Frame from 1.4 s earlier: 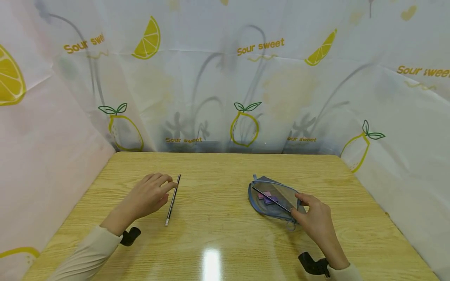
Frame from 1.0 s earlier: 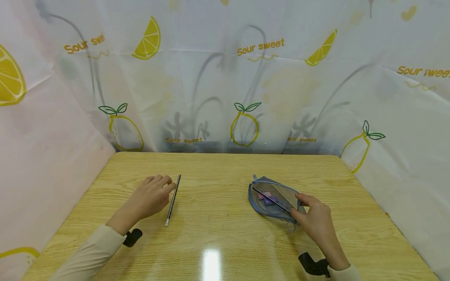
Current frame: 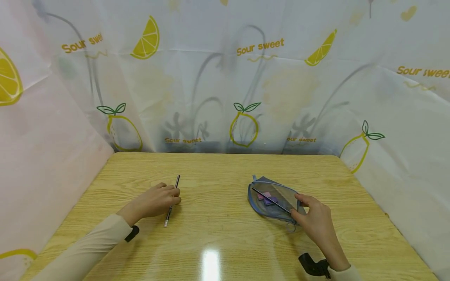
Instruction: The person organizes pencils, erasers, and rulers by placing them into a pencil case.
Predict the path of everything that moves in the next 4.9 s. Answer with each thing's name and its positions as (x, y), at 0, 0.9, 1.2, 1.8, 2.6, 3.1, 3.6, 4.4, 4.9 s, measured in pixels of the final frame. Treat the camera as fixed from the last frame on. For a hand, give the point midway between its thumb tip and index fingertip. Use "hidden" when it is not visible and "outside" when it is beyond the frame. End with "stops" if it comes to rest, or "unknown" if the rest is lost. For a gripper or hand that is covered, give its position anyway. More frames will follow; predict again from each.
black pencil with white eraser tip: (172, 201) (174, 201) (175, 201) (172, 202) (177, 197) (188, 196) (200, 197) (216, 201) (222, 203)
left hand: (170, 205) (172, 208) (174, 208) (175, 206) (179, 200) (189, 200) (200, 201) (219, 206) (223, 208)

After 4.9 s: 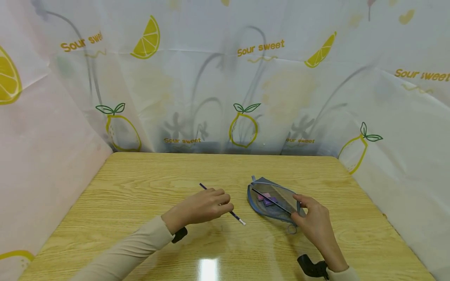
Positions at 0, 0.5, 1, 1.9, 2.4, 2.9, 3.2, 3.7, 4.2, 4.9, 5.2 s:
black pencil with white eraser tip: (222, 204) (229, 207) (231, 209) (253, 207) (263, 206) (268, 211) (271, 215) (273, 210) (274, 204) stops
left hand: (223, 209) (230, 211) (232, 213) (253, 209) (264, 210) (269, 214) (271, 217) (275, 213) (275, 207) stops

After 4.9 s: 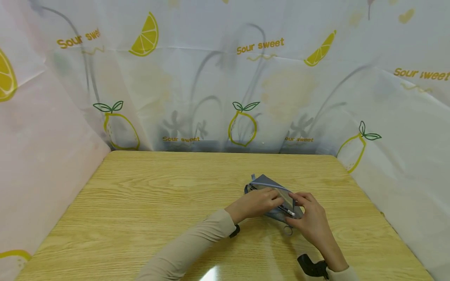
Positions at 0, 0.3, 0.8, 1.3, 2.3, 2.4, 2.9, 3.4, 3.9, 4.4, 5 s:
left hand: (275, 204) (274, 205) (276, 204) (272, 204) (274, 208) (274, 208) (277, 207) (278, 209) (275, 209) (263, 206) (230, 202)

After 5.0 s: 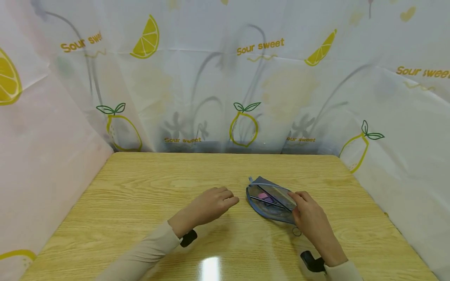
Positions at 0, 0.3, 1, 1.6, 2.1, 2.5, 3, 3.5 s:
black pencil with white eraser tip: (276, 197) (277, 195) (280, 191) (282, 193) (282, 193) (282, 193) (279, 191) (274, 185)
blue mesh pencil case: (272, 201) (274, 200) (275, 196) (278, 198) (278, 198) (277, 198) (276, 196) (270, 191)
dark sharpened pencil: (270, 202) (270, 202) (272, 204) (276, 206) (275, 206) (276, 202) (274, 198) (270, 192)
left hand: (231, 202) (212, 199) (235, 197) (264, 201) (267, 202) (268, 198) (262, 197) (220, 195)
right hand: (288, 201) (290, 197) (291, 192) (292, 194) (291, 195) (289, 196) (288, 193) (283, 187)

